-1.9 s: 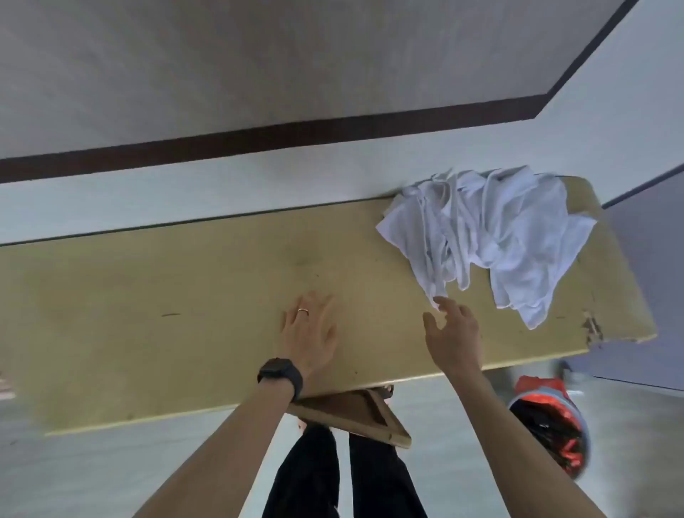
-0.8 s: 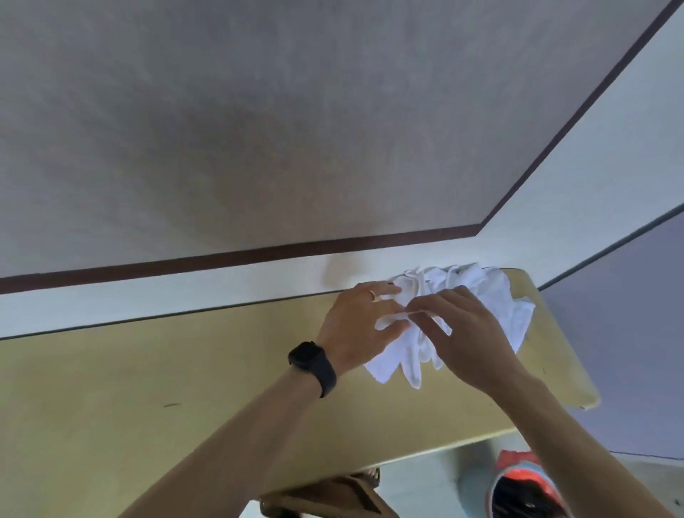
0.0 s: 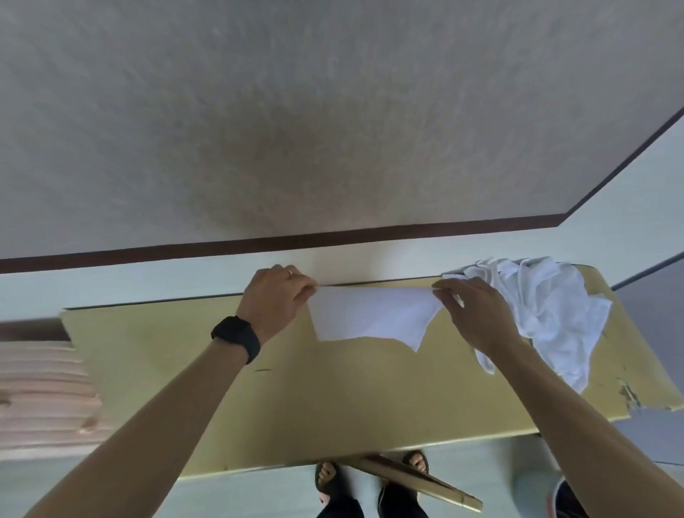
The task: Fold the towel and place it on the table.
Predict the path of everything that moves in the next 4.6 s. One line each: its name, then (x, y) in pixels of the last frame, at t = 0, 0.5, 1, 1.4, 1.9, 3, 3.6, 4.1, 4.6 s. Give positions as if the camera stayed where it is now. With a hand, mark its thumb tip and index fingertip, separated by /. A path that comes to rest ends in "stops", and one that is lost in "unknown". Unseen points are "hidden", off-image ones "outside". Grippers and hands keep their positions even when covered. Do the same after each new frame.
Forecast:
small white towel: (374, 314) (367, 307) (369, 419) (367, 406) (367, 403) (373, 399) (357, 360) (361, 389) (362, 391)
left hand: (312, 285)/(311, 286) (305, 316)/(304, 314) (318, 461)/(317, 462) (315, 386)/(315, 383) (317, 377)/(317, 375) (350, 405)/(359, 383) (347, 404)/(345, 378) (335, 445)/(351, 438) (348, 445)/(347, 443)
right hand: (441, 292)/(435, 290) (436, 319)/(432, 315) (433, 462)/(429, 460) (412, 379)/(410, 377) (414, 372)/(408, 368) (389, 408)/(394, 398) (371, 364)/(366, 350) (393, 447)/(385, 430) (391, 442)/(387, 435)

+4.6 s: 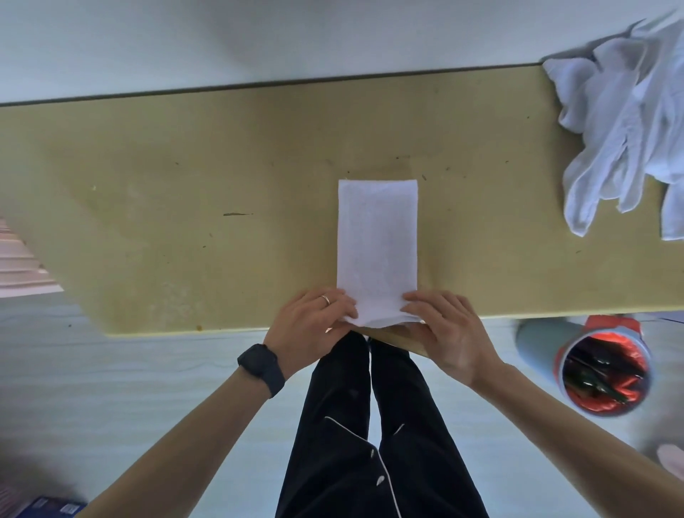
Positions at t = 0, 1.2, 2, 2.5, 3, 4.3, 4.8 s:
small white towel: (377, 252) (379, 215) (382, 220) (382, 219) (386, 221) hidden hidden
left hand: (353, 319)/(351, 315) (354, 172)/(347, 174) (369, 234)/(368, 191) (357, 195)/(333, 186) (358, 194)/(349, 188) unknown
right hand: (411, 318)/(407, 309) (422, 179)/(416, 203) (398, 223)/(411, 185) (409, 200)/(435, 197) (409, 199)/(417, 193) unknown

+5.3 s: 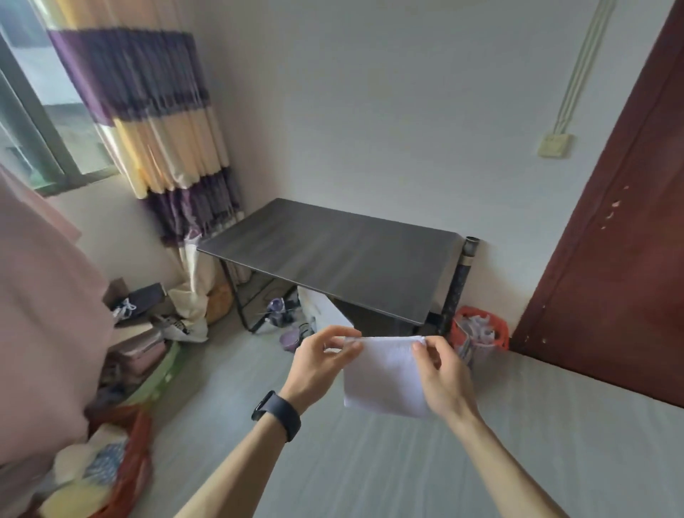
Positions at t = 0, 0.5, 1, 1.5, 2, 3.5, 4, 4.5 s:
small white towel: (386, 376) (291, 273) (256, 251) (260, 242) (275, 230) (281, 239) stops
left hand: (361, 346)/(361, 339) (270, 260)/(269, 255) (240, 241)/(237, 235) (250, 232)/(250, 230) (269, 222)/(270, 222) (277, 238)/(281, 231) (279, 232)/(286, 229) (340, 240)/(355, 238)
right hand: (418, 345)/(414, 350) (311, 255)/(311, 262) (272, 238)/(271, 243) (277, 232)/(275, 239) (289, 222)/(288, 228) (285, 240)/(296, 236) (292, 229)/(301, 230) (337, 255)/(351, 258)

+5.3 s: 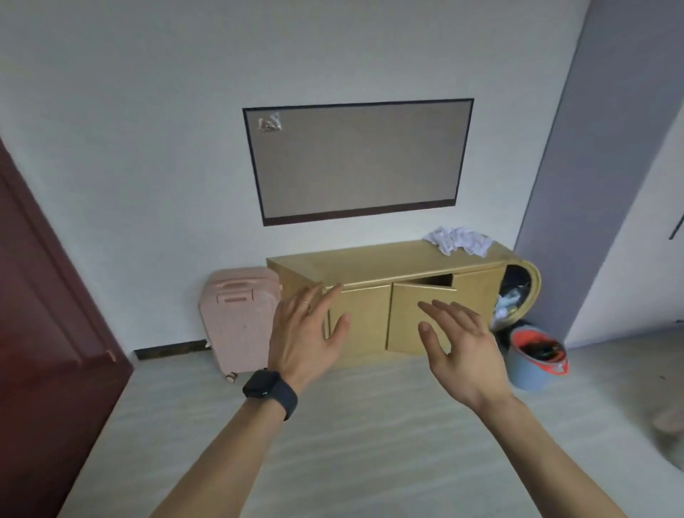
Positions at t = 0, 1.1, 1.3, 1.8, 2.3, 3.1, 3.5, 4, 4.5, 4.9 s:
small white towel: hidden hidden hidden hidden (441, 240) (434, 218) (417, 214) (397, 227) (384, 223) (385, 246)
left hand: (345, 314)/(339, 285) (422, 207)/(419, 200) (421, 210)/(418, 206) (424, 234)/(418, 236) (415, 258)/(409, 253) (426, 207)/(420, 199) (415, 195)/(413, 201) (377, 212)/(376, 215) (367, 210)/(365, 210) (371, 247)/(370, 248)
right hand: (427, 326)/(422, 308) (461, 213)/(461, 209) (457, 220)/(458, 216) (450, 238)/(450, 239) (442, 255)/(443, 254) (434, 202)/(431, 203) (422, 193)/(420, 195) (414, 213)/(410, 213) (406, 211)/(405, 211) (411, 243)/(409, 243)

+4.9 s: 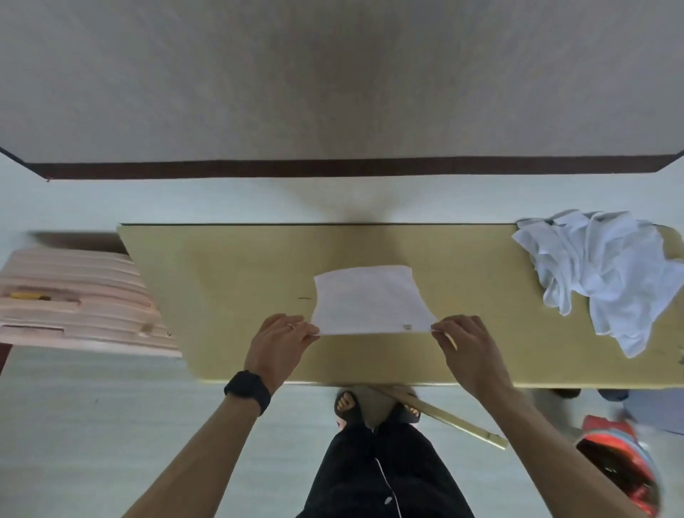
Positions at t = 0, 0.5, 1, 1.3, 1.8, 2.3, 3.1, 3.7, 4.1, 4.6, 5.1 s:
small white towel: (370, 301) (365, 346) (364, 338) (364, 335) (365, 337) (370, 338) (368, 335) (370, 308) (371, 309) (369, 335) (369, 312)
left hand: (313, 338)/(310, 337) (315, 363)/(317, 363) (315, 308)/(317, 304) (313, 308)/(316, 305) (325, 311)/(322, 302) (352, 304)/(353, 310) (350, 302)/(350, 306) (341, 327)/(338, 331) (349, 371)/(352, 345) (335, 372)/(349, 373) (356, 318)/(351, 314)
right hand: (439, 337)/(437, 331) (417, 363)/(412, 362) (411, 311)/(408, 308) (412, 307)/(408, 307) (404, 310)/(406, 301) (391, 309)/(389, 308) (392, 323)/(393, 316) (378, 295)/(375, 277) (380, 381)/(386, 345) (395, 380)/(387, 374) (387, 317)/(387, 317)

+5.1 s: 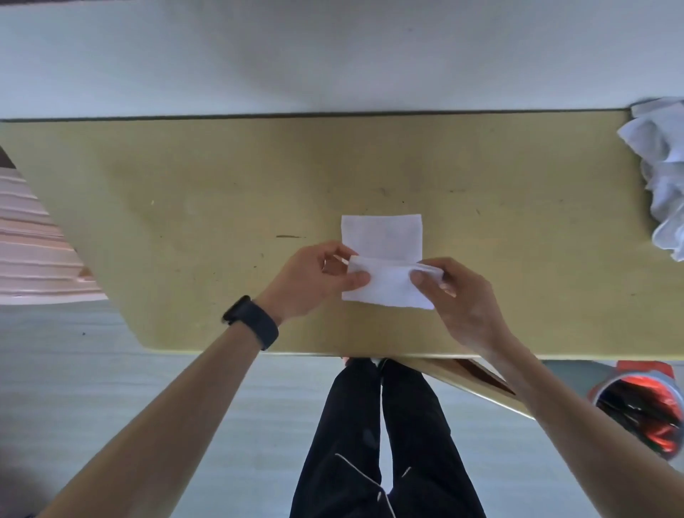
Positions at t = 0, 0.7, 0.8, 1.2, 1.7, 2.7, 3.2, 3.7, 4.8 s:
small white towel: (385, 262) (380, 253) (381, 252) (393, 248) (398, 251) (399, 250) (403, 218) hidden hidden
left hand: (366, 276)/(358, 268) (351, 216)/(345, 225) (352, 215)/(346, 226) (358, 218)/(335, 218) (385, 261)/(378, 221) (373, 230)/(362, 238) (363, 201)/(361, 198) unknown
right hand: (414, 274)/(414, 274) (417, 217)/(414, 229) (417, 215)/(415, 227) (423, 222)/(447, 226) (411, 253)/(426, 217) (419, 235)/(428, 234) (453, 192)/(448, 193) unknown

